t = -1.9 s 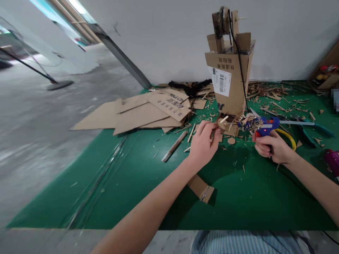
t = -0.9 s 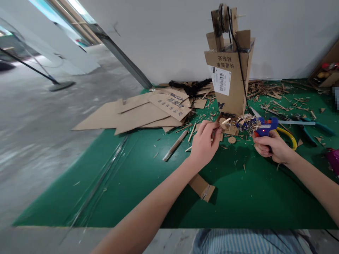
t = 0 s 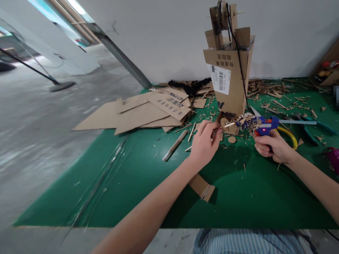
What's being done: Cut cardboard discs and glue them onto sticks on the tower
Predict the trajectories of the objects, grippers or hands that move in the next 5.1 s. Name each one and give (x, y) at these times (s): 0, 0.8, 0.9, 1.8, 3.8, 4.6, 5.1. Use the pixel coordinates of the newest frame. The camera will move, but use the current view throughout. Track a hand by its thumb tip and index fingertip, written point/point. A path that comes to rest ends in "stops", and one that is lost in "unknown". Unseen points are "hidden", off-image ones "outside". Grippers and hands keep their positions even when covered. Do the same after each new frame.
blue hot glue gun: (264, 126) (268, 127) (268, 128) (262, 130) (311, 99) (281, 105) (289, 100)
right hand: (253, 139)/(261, 143) (255, 138)/(256, 139) (255, 138)/(256, 140) (252, 141)/(251, 145) (297, 102)/(301, 106) (279, 114)/(281, 107) (289, 109)/(292, 99)

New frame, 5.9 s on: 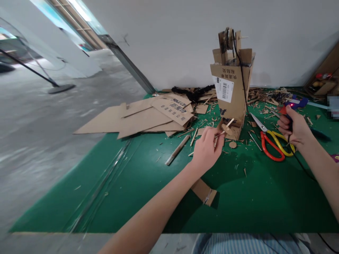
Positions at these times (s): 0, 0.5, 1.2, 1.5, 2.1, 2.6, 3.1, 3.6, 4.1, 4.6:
blue hot glue gun: (295, 104) (297, 118) (277, 133) (273, 135) (270, 136) stops
right hand: (283, 105)/(279, 112) (285, 120)/(279, 122) (263, 140)/(273, 154) (260, 142)/(258, 150) (256, 144)/(255, 151) (254, 143)/(258, 153) (254, 143)/(265, 155) stops

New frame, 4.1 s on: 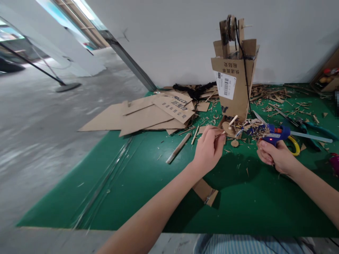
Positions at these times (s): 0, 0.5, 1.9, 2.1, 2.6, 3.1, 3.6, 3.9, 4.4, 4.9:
wooden stick with cardboard disc and peg: (228, 129) (227, 127) (221, 125) (222, 126) (225, 126) (227, 127) (227, 128) (228, 129) (229, 129) (224, 125)
left hand: (222, 134)/(224, 136) (220, 133)/(222, 137) (216, 132)/(218, 137) (217, 131)/(218, 137) (218, 132)/(221, 140) (220, 134)/(223, 137) (221, 134)/(223, 138) (221, 134)/(224, 138) (221, 134)/(224, 138) (216, 131)/(219, 132)
right hand: (257, 141)/(269, 156) (258, 141)/(267, 154) (256, 144)/(267, 159) (256, 144)/(267, 160) (256, 146)/(266, 161) (257, 145)/(253, 155) (255, 145)/(261, 158) (255, 144)/(265, 158) (257, 143)/(257, 154) (260, 140)/(256, 149)

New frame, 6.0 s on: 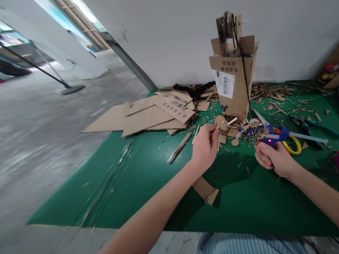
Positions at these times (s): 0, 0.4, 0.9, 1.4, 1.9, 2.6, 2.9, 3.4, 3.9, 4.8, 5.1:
blue hot glue gun: (273, 136) (273, 136) (273, 137) (272, 137) (272, 138) (273, 137) (273, 137) (276, 136) (275, 136) (277, 133) (291, 135)
left hand: (216, 130)/(217, 130) (215, 130)/(217, 131) (215, 130)/(216, 132) (215, 130)/(217, 134) (216, 130)/(218, 136) stops
right hand: (255, 143)/(260, 155) (255, 143)/(266, 159) (254, 143)/(265, 158) (255, 143)/(256, 154) (255, 145)/(252, 152) (255, 144)/(261, 157) (257, 142)/(263, 157) (257, 141)/(266, 157) (255, 143)/(266, 158) (259, 138)/(254, 146) (264, 137)/(263, 138)

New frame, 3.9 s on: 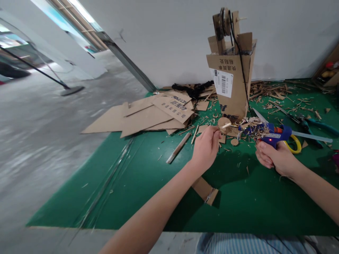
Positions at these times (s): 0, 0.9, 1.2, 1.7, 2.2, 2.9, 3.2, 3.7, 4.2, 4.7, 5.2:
blue hot glue gun: (275, 135) (275, 133) (291, 134) (283, 130) (278, 140) stops
wooden stick with cardboard disc and peg: (225, 126) (224, 125) (223, 124) (223, 122) (225, 123) (226, 124) (227, 124) (229, 125) (231, 127) (232, 128) (227, 123)
right hand: (255, 142)/(266, 158) (258, 138)/(253, 145) (264, 136)/(263, 138) (288, 138)/(291, 125) (289, 128)/(292, 134) (288, 120)/(289, 122) (315, 113)/(318, 109) (281, 126)/(280, 126) (280, 127)/(278, 125) (314, 113)/(316, 114) (316, 113)/(315, 108)

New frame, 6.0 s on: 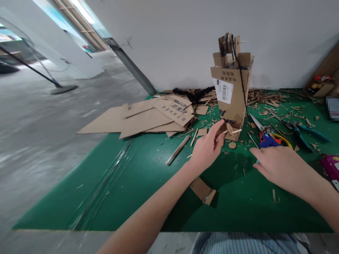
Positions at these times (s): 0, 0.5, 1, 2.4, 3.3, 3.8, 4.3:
wooden stick with cardboard disc and peg: (229, 129) (229, 130) (234, 134) (240, 139) (228, 126) (218, 120) (217, 119)
small cardboard disc: (232, 145) (232, 145) (232, 145) (232, 145) (232, 145) (231, 153) (233, 145)
left hand: (221, 136)/(222, 121) (222, 136)/(226, 123) (226, 139)/(230, 128) (231, 144)/(237, 132) (225, 135)/(224, 135) (221, 129)/(216, 129) (219, 127)/(217, 129)
right hand: (257, 164)/(254, 161) (250, 152)/(246, 161) (237, 151)/(240, 134) (240, 146)/(239, 135) (236, 157)/(231, 150) (235, 155)/(233, 153) (236, 147)/(228, 141)

